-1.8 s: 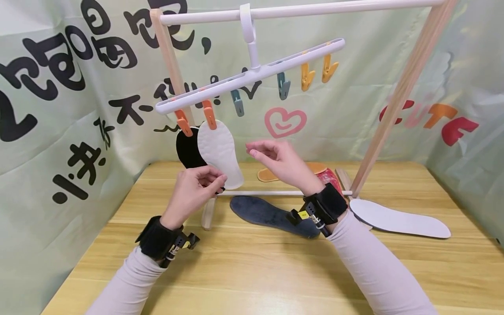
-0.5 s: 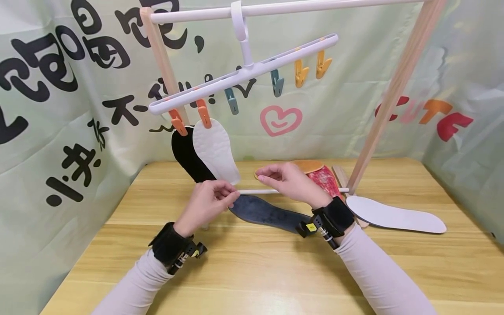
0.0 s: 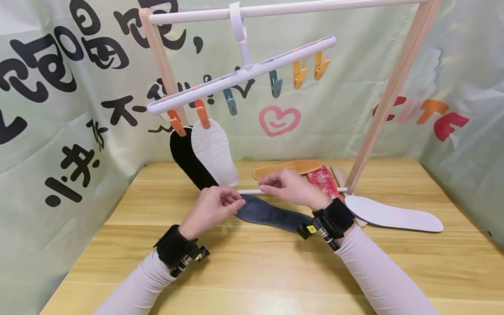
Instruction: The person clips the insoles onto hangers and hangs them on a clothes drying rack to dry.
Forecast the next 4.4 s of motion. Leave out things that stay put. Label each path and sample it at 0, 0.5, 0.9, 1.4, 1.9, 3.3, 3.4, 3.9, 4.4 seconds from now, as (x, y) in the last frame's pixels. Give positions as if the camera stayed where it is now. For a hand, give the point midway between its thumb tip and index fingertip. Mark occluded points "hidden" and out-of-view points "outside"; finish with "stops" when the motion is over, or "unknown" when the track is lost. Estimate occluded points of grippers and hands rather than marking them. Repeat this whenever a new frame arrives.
dark blue-grey insole: (269, 214) (269, 214) (269, 214) (269, 214) (269, 217) (271, 235) (272, 234) (272, 226) (270, 221)
left hand: (247, 205) (251, 212) (252, 217) (254, 221) (254, 224) (252, 227) (252, 226) (250, 226) (251, 222)
right hand: (264, 189) (268, 197) (270, 202) (272, 207) (271, 210) (272, 220) (272, 219) (276, 213) (276, 209)

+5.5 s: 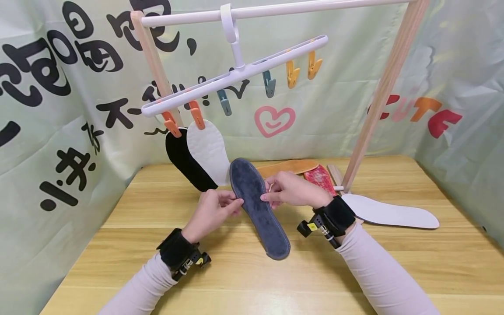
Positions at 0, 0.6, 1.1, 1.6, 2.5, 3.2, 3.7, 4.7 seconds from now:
dark blue-grey insole: (260, 209) (257, 205) (255, 203) (254, 202) (248, 190) (246, 183) (243, 180) (242, 173)
left hand: (247, 205) (246, 202) (245, 201) (243, 199) (239, 188) (236, 183) (234, 179) (233, 173)
right hand: (271, 201) (269, 199) (268, 197) (267, 197) (266, 180) (254, 134) (241, 113) (223, 98)

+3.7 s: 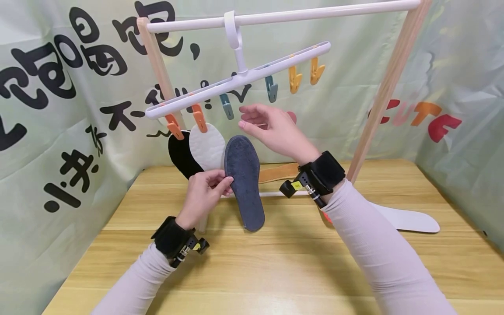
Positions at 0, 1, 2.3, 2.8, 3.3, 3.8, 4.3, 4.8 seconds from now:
dark blue-grey insole: (245, 182) (243, 175) (240, 168) (239, 165) (240, 162) (239, 161) (235, 160) (233, 156)
left hand: (236, 182) (234, 175) (231, 169) (231, 166) (232, 162) (230, 162) (227, 161) (224, 160)
right hand: (243, 117) (226, 101) (223, 102) (224, 101) (224, 101) (223, 101) (224, 103) (229, 109)

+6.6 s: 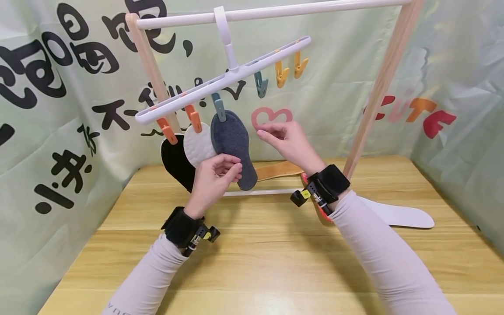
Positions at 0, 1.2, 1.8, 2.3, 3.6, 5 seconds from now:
left hand: (245, 165) (269, 165) (273, 164) (277, 162) (277, 162) (271, 175)
right hand: (261, 132) (283, 149) (288, 159) (292, 167) (295, 176) (293, 171)

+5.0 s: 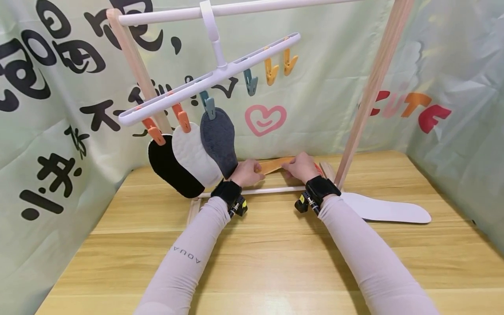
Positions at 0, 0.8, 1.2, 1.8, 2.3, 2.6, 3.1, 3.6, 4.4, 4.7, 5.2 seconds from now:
orange insole: (274, 164) (271, 165) (272, 165) (277, 161) (279, 159) (279, 157) (278, 151) (276, 151) (271, 160) (268, 162) (267, 163)
left hand: (266, 173) (267, 175) (267, 175) (270, 171) (272, 167) (273, 166) (274, 163) (272, 157) (267, 150) stops
right hand: (288, 169) (284, 163) (284, 163) (288, 159) (287, 161) (287, 161) (286, 156) (286, 154) (281, 159) stops

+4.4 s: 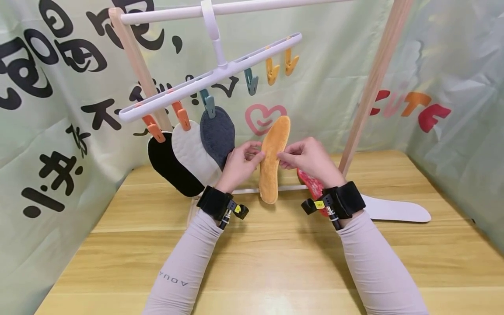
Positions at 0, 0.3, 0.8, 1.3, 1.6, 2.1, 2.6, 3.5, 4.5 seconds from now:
orange insole: (272, 158) (269, 161) (269, 161) (269, 156) (269, 154) (268, 154) (268, 153) (265, 150) (264, 150)
left hand: (268, 149) (267, 147) (266, 146) (263, 146) (262, 147) (264, 145) (262, 148) (260, 147) (257, 146)
right hand: (282, 158) (280, 160) (281, 161) (283, 160) (283, 156) (283, 155) (282, 153) (278, 130) (259, 76)

